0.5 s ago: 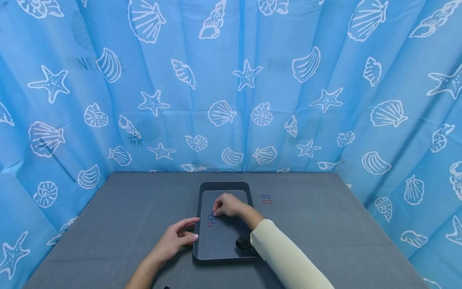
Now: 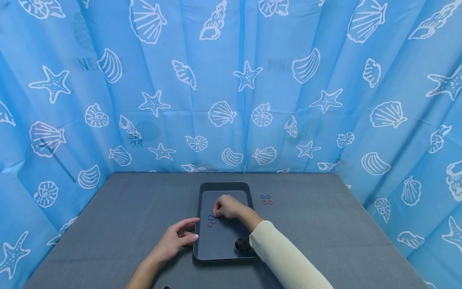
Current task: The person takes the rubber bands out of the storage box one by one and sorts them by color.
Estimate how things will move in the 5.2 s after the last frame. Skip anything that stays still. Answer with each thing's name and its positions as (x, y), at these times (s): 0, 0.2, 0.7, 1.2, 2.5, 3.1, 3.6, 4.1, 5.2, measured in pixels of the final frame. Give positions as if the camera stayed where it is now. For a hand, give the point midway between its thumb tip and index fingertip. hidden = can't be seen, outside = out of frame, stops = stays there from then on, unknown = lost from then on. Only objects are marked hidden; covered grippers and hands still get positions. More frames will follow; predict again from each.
blue rubber band: (215, 216) (215, 216) (217, 208) (227, 202) (267, 202) (275, 199) (274, 197) (274, 197) hidden
right hand: (219, 214) (219, 214) (221, 206) (232, 200) (272, 201) (280, 199) (279, 196) (279, 195) (251, 183)

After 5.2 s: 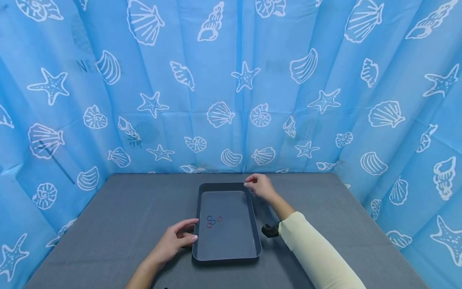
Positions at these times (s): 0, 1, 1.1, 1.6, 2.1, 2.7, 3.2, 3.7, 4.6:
blue rubber band: (209, 218) (209, 218) (209, 218) (209, 218) (209, 218) (210, 218) (213, 214) (221, 202) (255, 194)
right hand: (249, 184) (225, 198) (223, 200) (216, 209) (213, 216) (215, 217) (218, 212) (227, 200) (260, 193)

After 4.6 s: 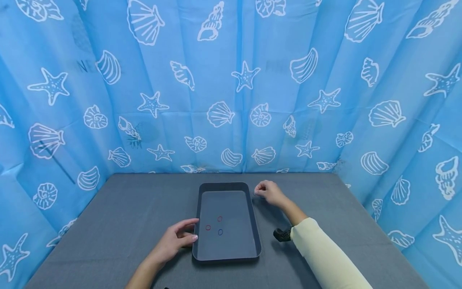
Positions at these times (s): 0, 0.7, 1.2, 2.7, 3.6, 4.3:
blue rubber band: (255, 194) (268, 197) (275, 198) (279, 197) hidden (278, 197)
right hand: (260, 192) (274, 196) (281, 198) (286, 195) (262, 188) (240, 197)

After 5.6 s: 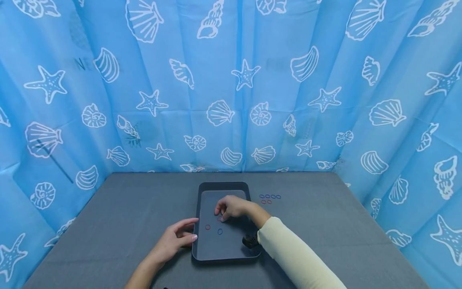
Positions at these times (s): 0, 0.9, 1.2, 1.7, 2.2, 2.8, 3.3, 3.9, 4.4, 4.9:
red rubber band: (219, 218) (220, 219) (221, 217) (226, 209) (238, 198) (255, 193) (267, 197) (275, 201) stops
right hand: (224, 217) (226, 218) (226, 216) (230, 207) (242, 196) (260, 191) (272, 196) (280, 202) (281, 202) (279, 193)

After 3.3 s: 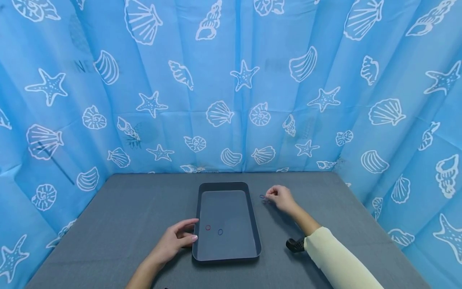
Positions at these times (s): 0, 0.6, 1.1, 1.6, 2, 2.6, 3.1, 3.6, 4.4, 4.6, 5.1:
red rubber band: (266, 197) (275, 202) stops
right hand: (272, 196) (280, 202) (281, 202) (279, 193) (262, 184) (241, 188) (227, 199) (217, 211) (211, 226) (211, 227) (215, 227)

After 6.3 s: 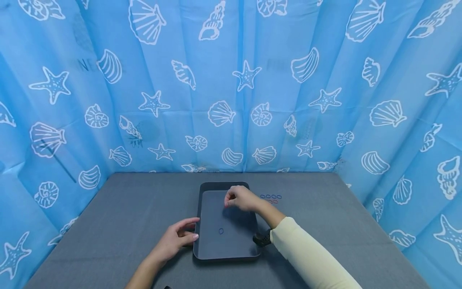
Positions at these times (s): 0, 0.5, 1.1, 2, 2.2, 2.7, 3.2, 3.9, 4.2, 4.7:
red rubber band: (225, 206) (242, 201) (262, 207) (278, 210) (279, 208) (281, 202) (281, 202) (280, 202) hidden hidden
right hand: (231, 204) (247, 200) (267, 205) (283, 208) (284, 207) (286, 202) (286, 202) (284, 196) (274, 191) (259, 191)

